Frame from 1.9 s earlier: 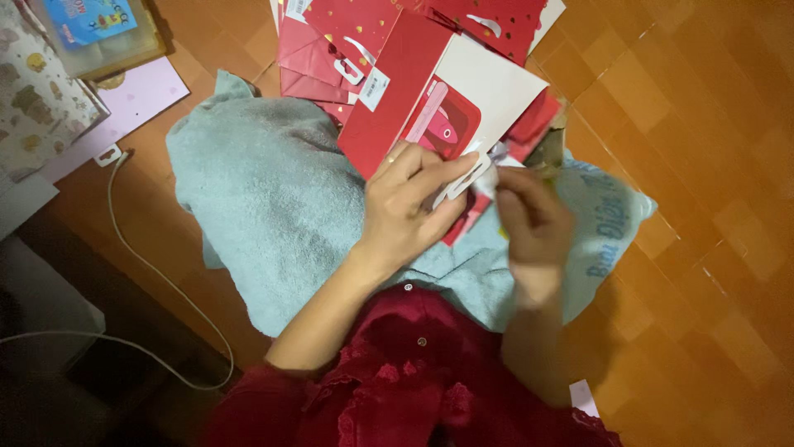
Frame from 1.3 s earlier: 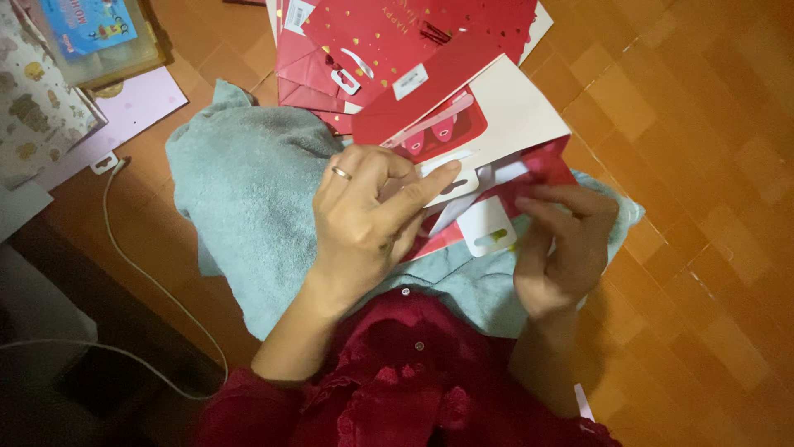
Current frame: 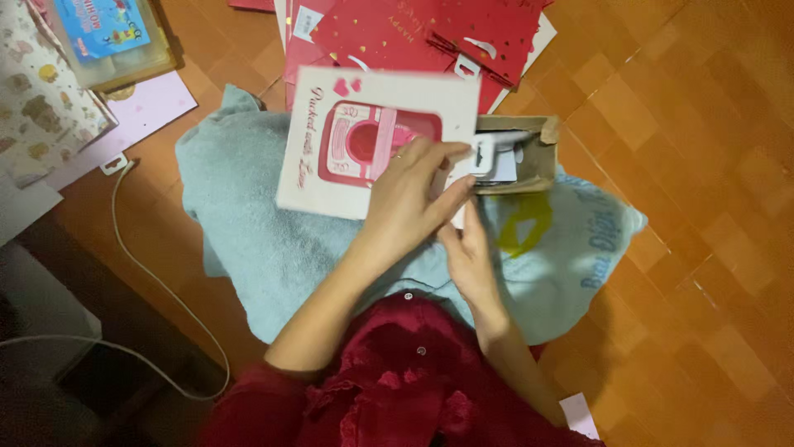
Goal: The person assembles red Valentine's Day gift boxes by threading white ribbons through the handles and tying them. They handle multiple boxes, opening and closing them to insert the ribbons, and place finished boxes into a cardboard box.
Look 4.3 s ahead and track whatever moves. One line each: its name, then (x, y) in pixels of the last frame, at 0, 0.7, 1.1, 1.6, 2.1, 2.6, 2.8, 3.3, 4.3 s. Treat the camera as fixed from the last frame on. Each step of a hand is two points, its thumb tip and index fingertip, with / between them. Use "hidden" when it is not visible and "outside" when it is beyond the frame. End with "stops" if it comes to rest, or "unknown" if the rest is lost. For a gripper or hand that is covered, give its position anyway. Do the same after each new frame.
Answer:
white and red "Packed with Love" gift bag: (378, 144) (375, 139) (379, 140) (377, 144) (376, 144) (376, 144) (376, 144) (379, 139) (393, 138)
white ribbon: hidden hidden hidden (502, 196) (503, 193) (479, 202) (486, 200) (497, 188) (451, 183)
left hand: (475, 186)/(464, 146) (445, 175)/(443, 140) (462, 173)/(452, 141) (498, 221)/(494, 191) (479, 208)/(485, 189) (471, 204)/(474, 181) (472, 207)/(481, 169) (467, 210)/(456, 148) (439, 182)/(442, 165)
right hand: (442, 222)/(457, 185) (487, 161)/(493, 168) (495, 153)/(495, 150) (536, 196)/(524, 205) (525, 195)/(530, 195) (475, 216)/(485, 188) (477, 209)/(484, 193) (504, 190)/(507, 178) (460, 188)/(465, 182)

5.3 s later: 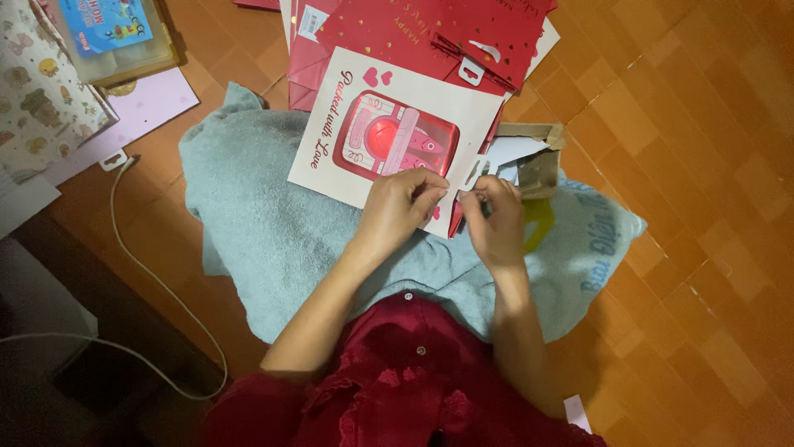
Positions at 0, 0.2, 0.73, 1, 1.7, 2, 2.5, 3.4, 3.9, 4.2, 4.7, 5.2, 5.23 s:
white ribbon: (452, 190) (449, 190) (444, 184) (451, 187) (492, 205) (470, 195) (471, 199) (433, 174) (425, 187) (421, 191) (405, 190) (393, 178) (393, 177)
left hand: (442, 190)/(442, 186) (439, 188)/(439, 184) (440, 185)/(437, 169) (446, 189)/(448, 181) (446, 186)/(446, 179) (446, 186)/(444, 171) (444, 187)/(445, 180) (417, 166)/(421, 159) (450, 196)/(452, 183) (446, 191)/(442, 189) (451, 195)/(449, 177) (441, 183)/(441, 186) (441, 182)/(441, 185)
right hand: (462, 194)/(470, 193) (453, 196)/(469, 188) (453, 195)/(469, 190) (456, 201)/(471, 194) (541, 194)/(548, 189) (475, 197)/(489, 186) (453, 199)/(463, 175) (458, 197)/(463, 180) (458, 197)/(463, 180) (456, 198)/(461, 181) (464, 214)/(466, 188) (454, 203)/(459, 180) (454, 203)/(459, 180)

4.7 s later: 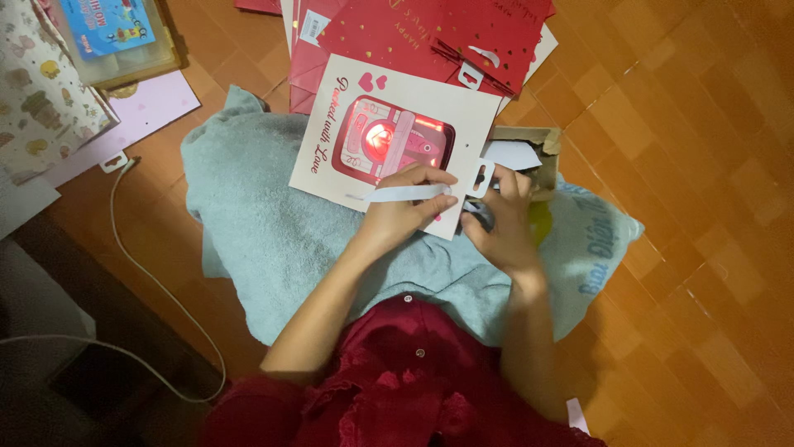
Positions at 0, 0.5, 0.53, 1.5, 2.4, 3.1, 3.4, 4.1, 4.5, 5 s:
white and red "Packed with Love" gift bag: (395, 143) (395, 145) (395, 145) (393, 144) (392, 146) (393, 146) (393, 146) (390, 144) (391, 145) (385, 163)
white ribbon: (404, 192) (392, 181) (392, 180) (400, 162) (407, 161) (352, 175) (351, 186) (440, 184) (449, 171) (459, 182)
left hand: (450, 198)/(448, 180) (440, 186)/(440, 189) (440, 185)/(440, 188) (438, 188)/(442, 185) (420, 170)/(430, 160) (229, 119)/(237, 90) (217, 117)/(222, 86) (449, 156)/(451, 151) (453, 164)/(450, 158) (456, 176)/(452, 173)
right hand: (463, 217)/(465, 191) (453, 206)/(458, 184) (453, 206)/(458, 184) (452, 204)/(456, 190) (454, 204)/(457, 192) (455, 203)/(457, 190) (454, 203)/(456, 189) (453, 205)/(470, 164) (456, 207)/(472, 170) (472, 210)/(472, 202)

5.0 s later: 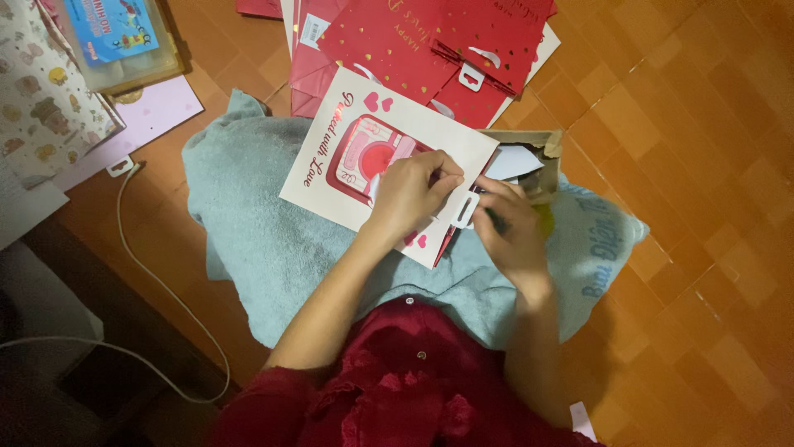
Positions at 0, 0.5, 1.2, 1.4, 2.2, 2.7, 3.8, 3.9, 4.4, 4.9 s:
white ribbon: (462, 184) (474, 185) (446, 190) (495, 183) (498, 192) (450, 185) (472, 197) (474, 197) (494, 188) (493, 201)
left hand: (459, 178)/(455, 175) (457, 183)/(455, 181) (450, 184)/(449, 180) (449, 189)/(448, 181) (445, 190)/(443, 187) (447, 179)/(441, 175) (431, 174)/(431, 168) (429, 175)/(431, 168) (433, 185)/(436, 172) (440, 189)/(443, 176)
right hand: (475, 212)/(475, 204) (465, 193)/(477, 178) (496, 181)/(502, 181) (533, 175)/(534, 173) (566, 182)/(565, 176) (487, 205)/(486, 206) (500, 215)/(501, 213) (506, 212)/(505, 211) (527, 197)/(528, 200) (536, 202)/(534, 202)

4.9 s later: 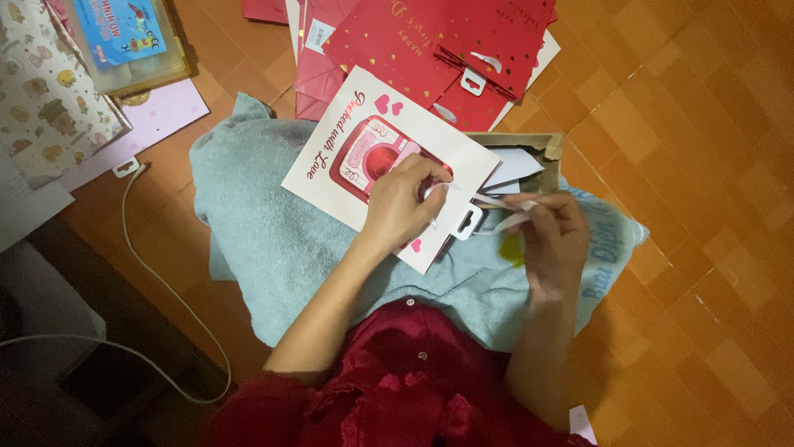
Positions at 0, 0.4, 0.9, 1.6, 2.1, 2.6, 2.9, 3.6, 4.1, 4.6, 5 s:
white and red "Packed with Love" gift bag: (391, 166) (391, 167) (392, 168) (396, 169) (392, 162) (393, 162) (408, 160) (422, 162) (437, 166) (477, 185) (461, 182)
white ribbon: (494, 204) (484, 208) (482, 215) (494, 209) (499, 201) (475, 197) (473, 199) (468, 205) (487, 206) (506, 246) (481, 229)
left hand: (442, 191)/(444, 179) (448, 194)/(446, 182) (454, 198)/(447, 180) (462, 246)/(463, 185) (451, 253)/(451, 193) (437, 222)/(447, 193) (453, 254)/(471, 223) (427, 225)/(434, 192) (452, 245)/(462, 216) (480, 284)/(502, 262) (454, 241)/(467, 214)
right hand: (536, 205)/(535, 205) (502, 206)/(500, 202) (488, 220)/(491, 219) (516, 201)/(510, 211) (553, 198)/(543, 203) (503, 209)/(486, 207) (478, 215)/(469, 192) (480, 221)/(480, 197) (469, 233)/(466, 219) (495, 215)/(491, 206) (497, 207)/(495, 194)

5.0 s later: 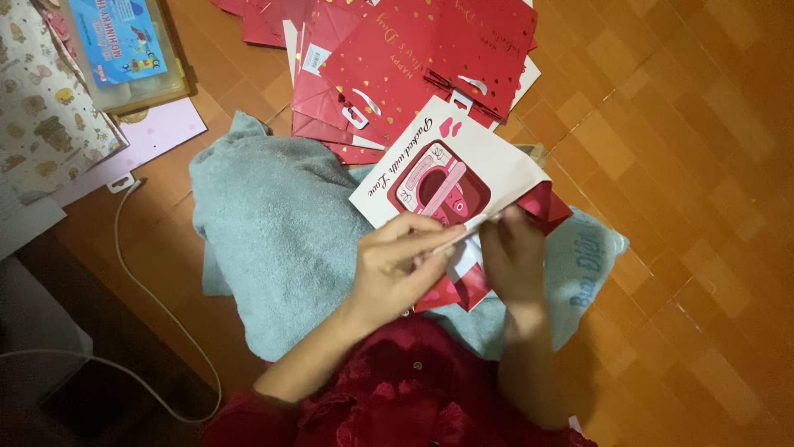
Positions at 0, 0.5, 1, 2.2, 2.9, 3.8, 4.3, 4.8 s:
white and red "Packed with Love" gift bag: (452, 196) (450, 198) (448, 195) (449, 47) stops
white ribbon: (471, 242) (477, 223) (461, 218) (441, 98) stops
left hand: (445, 253)/(458, 227) (437, 234)/(443, 215) (431, 225)/(432, 210) (426, 210)/(432, 192) (448, 167)/(445, 155) (463, 176)/(464, 167) (484, 189)/(478, 184) (454, 239)/(452, 213)
right hand: (487, 220)/(484, 208) (531, 228)/(524, 212) (518, 236)/(522, 203) (495, 174)/(484, 162) (500, 177)/(491, 176) (460, 182)/(465, 172) (493, 189)/(492, 177) (506, 172)/(500, 172)

